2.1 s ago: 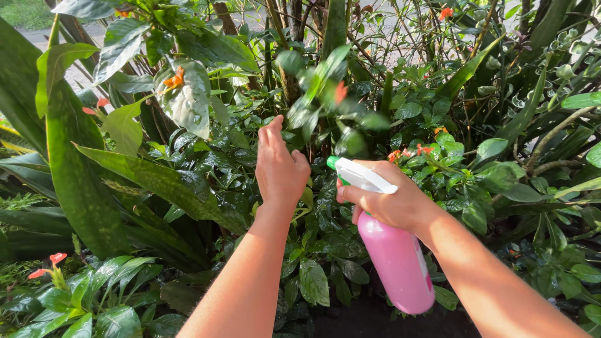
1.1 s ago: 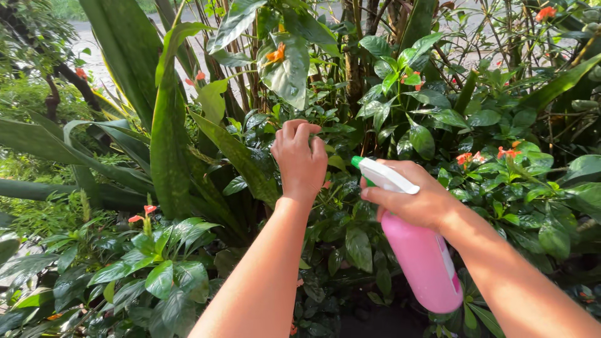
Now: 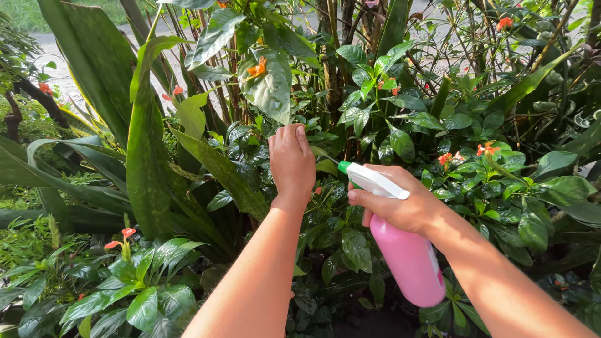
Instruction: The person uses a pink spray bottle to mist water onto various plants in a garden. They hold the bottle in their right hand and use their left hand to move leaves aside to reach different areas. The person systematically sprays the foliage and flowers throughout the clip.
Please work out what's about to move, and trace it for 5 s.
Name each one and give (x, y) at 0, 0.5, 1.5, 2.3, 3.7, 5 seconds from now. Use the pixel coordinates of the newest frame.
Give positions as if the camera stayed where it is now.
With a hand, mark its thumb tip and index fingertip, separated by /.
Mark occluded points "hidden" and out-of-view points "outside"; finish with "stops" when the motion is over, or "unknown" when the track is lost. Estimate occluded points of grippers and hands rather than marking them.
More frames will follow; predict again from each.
left hand: (300, 128)/(301, 129) (309, 142)/(313, 134) (302, 153)/(306, 141) (308, 163)/(317, 140) (308, 134)/(307, 142) (320, 160)/(320, 134)
right hand: (349, 197)/(352, 193) (356, 186)/(357, 179) (357, 183)/(356, 179) (374, 181)/(374, 175) (348, 209)/(350, 204) (369, 187)/(369, 185)

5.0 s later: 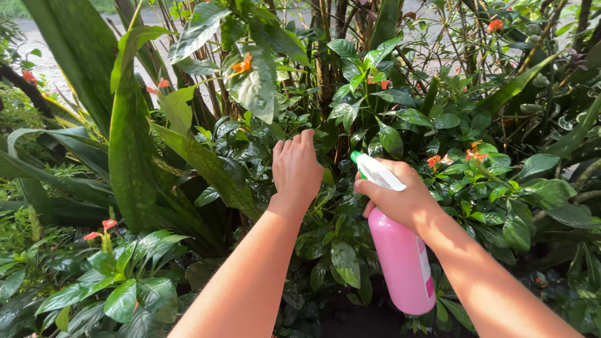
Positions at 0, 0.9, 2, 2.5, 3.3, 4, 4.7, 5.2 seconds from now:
pink spray bottle: (396, 240) (416, 250) (447, 246) (437, 253) (412, 249) (407, 246) (411, 250) (422, 238)
leafy stem with small orange flower: (367, 81) (367, 81) (367, 81) (355, 113) (321, 151) (326, 152) (330, 149) (329, 154)
left hand: (309, 158)/(310, 131) (307, 165)/(314, 139) (360, 132)/(373, 95) (352, 136)/(353, 136) (314, 161)/(315, 145) (314, 159)/(316, 154) (338, 152)/(323, 156) (318, 162)/(323, 153)
right hand: (356, 186)/(357, 183) (371, 193)/(369, 188) (415, 187)/(413, 178) (395, 198)/(396, 194) (364, 197)/(363, 190) (367, 195)/(367, 189) (369, 201)/(368, 193) (379, 191)/(378, 185)

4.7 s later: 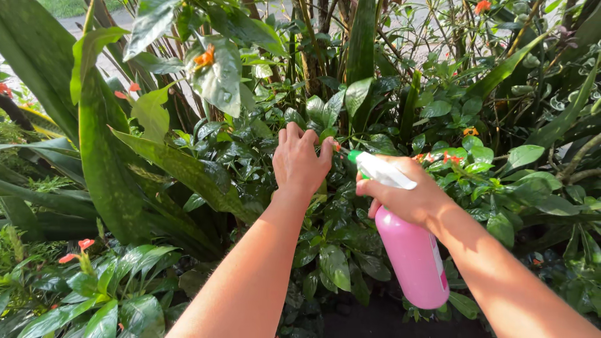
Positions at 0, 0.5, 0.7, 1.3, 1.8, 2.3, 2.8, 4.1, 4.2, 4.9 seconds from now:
pink spray bottle: (407, 238) (417, 226) (420, 236) (417, 237) (404, 218) (411, 217) (416, 219) (418, 231) (416, 223) (434, 230)
left hand: (330, 142)/(314, 147) (310, 154)/(315, 143) (315, 152)/(321, 139) (328, 153)/(320, 144) (311, 149)/(314, 141) (318, 134)/(314, 131) (308, 141)/(313, 130) (318, 148)/(315, 148) (317, 149)/(319, 146) (339, 161)/(327, 154)
right hand: (362, 191)/(361, 183) (371, 180)/(371, 174) (366, 194)/(368, 189) (364, 191)/(364, 187) (368, 172)/(367, 169) (374, 169)/(373, 166) (380, 165)/(376, 160) (371, 180)/(368, 175) (375, 171)/(373, 165) (378, 181)/(377, 176)

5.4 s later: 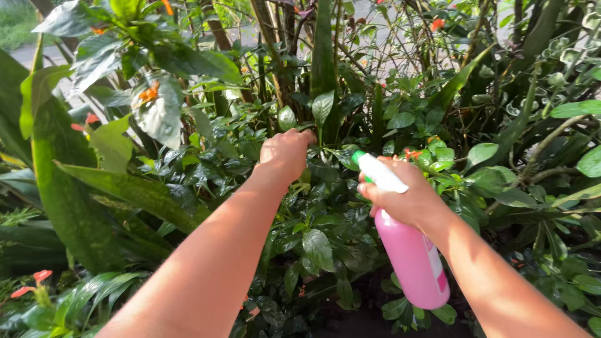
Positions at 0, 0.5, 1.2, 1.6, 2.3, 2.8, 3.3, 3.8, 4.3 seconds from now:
pink spray bottle: (407, 238) (426, 236) (442, 230) (456, 243) (490, 286) (493, 289) (501, 290) (508, 286) (513, 279)
leafy stem with small orange flower: (305, 146) (318, 128) (322, 93) (309, 86) stops
left hand: (292, 156)/(311, 136) (334, 144)/(335, 124) (339, 128)/(344, 107) (368, 137)/(385, 92) (414, 157)/(419, 155) (399, 171)/(394, 166) (387, 177)/(381, 170) (385, 173)/(382, 168) (389, 177)/(387, 168)
right hand: (359, 187)/(360, 178) (382, 183)/(382, 177) (405, 169)/(400, 155) (419, 179)/(419, 171) (447, 209)/(449, 204) (450, 217)/(449, 209) (447, 217)/(445, 211) (443, 225)/(443, 219) (447, 221)/(443, 214)

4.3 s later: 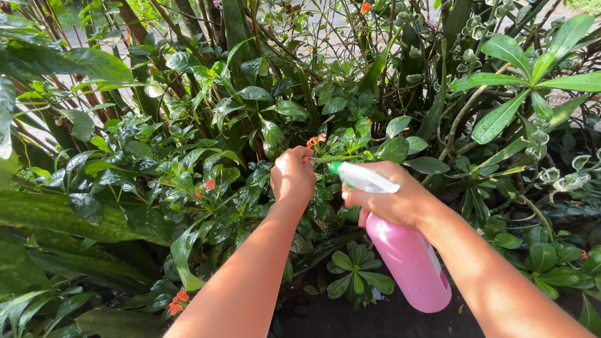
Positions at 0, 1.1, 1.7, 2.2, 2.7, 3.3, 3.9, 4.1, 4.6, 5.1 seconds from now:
pink spray bottle: (401, 243) (360, 255) (289, 272) (241, 292) (232, 288) (204, 284) (178, 297) (182, 292) (202, 275) (223, 269)
left hand: (309, 163)/(308, 154) (265, 182)/(270, 165) (195, 219)/(205, 202) (159, 231)/(169, 214) (159, 227)/(138, 201) (151, 227)/(128, 197) (151, 235)/(119, 191) (150, 237)/(120, 193) (159, 231)/(139, 191) (164, 225)/(145, 197)
right hand: (345, 198)/(343, 192) (301, 220)/(304, 215) (225, 241)/(229, 233) (174, 259)/(182, 257) (162, 255)/(170, 249) (143, 248)/(151, 238) (127, 253)/(134, 242) (134, 243)/(146, 233) (157, 225)/(166, 220) (182, 222)/(189, 214)

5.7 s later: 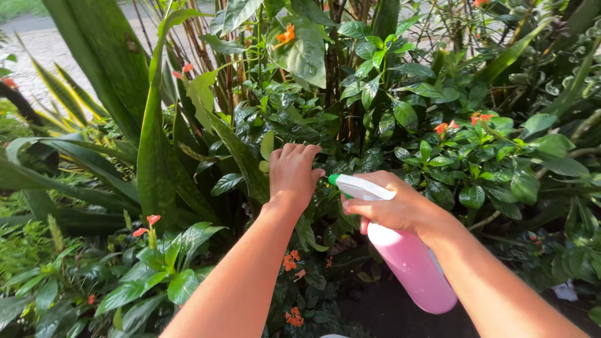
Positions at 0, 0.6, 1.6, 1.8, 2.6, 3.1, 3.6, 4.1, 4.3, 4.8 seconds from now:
pink spray bottle: (404, 249) (387, 243) (387, 223) (393, 226) (420, 230) (415, 250) (418, 273) (442, 268) (457, 270) (482, 268)
left hand: (320, 172)/(316, 147) (318, 167)/(315, 141) (314, 167)/(312, 137) (315, 164)/(314, 135) (317, 165)/(316, 147) (311, 175)/(308, 169) (316, 186)/(313, 174) (318, 191)/(319, 179) (324, 193)/(325, 181) (343, 195)/(340, 179)
right hand: (344, 207)/(346, 208) (336, 190)/(337, 187) (344, 179)/(346, 174) (346, 183)/(347, 180) (369, 191)/(367, 189) (357, 213)/(359, 209) (354, 227)/(358, 225) (375, 226)/(374, 223) (392, 225)/(387, 220) (414, 226)/(412, 224)

